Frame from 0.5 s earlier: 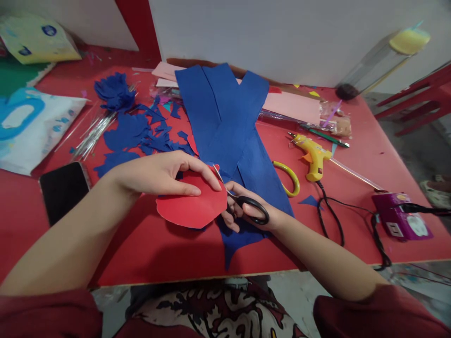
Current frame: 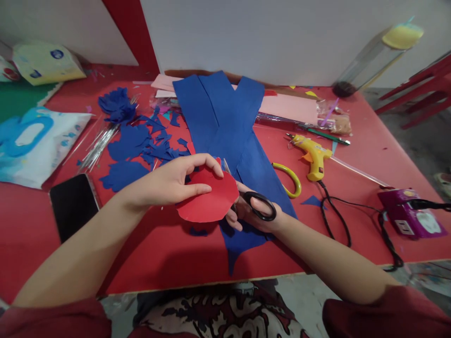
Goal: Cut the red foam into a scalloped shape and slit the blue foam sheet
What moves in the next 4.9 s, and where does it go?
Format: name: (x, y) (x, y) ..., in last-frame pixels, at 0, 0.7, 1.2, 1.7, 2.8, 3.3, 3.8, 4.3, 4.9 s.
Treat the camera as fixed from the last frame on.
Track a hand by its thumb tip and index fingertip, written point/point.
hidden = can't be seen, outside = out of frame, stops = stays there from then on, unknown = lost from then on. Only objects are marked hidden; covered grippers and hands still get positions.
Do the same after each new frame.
red foam cutout with blue foam backing: (209, 196) (220, 191) (225, 192) (225, 193) (196, 178) (198, 190) (198, 193) (198, 199) (201, 201)
black-handled scissors: (248, 197) (255, 177) (255, 178) (254, 181) (232, 199) (234, 200) (233, 200) (235, 202) (237, 203)
left hand: (210, 185)/(218, 179) (219, 181)/(221, 172) (225, 185)/(223, 150) (230, 178)/(223, 180) (199, 157)/(194, 166) (206, 168)/(198, 176) (205, 171)/(198, 171) (208, 174)/(201, 173) (211, 177)/(203, 174)
right hand: (253, 201)/(231, 197) (241, 184)/(246, 172) (234, 190)/(247, 175) (234, 191)/(246, 177) (223, 211)/(220, 197) (230, 213)/(227, 199) (230, 212)/(229, 201) (229, 215)/(225, 202) (232, 214)/(231, 200)

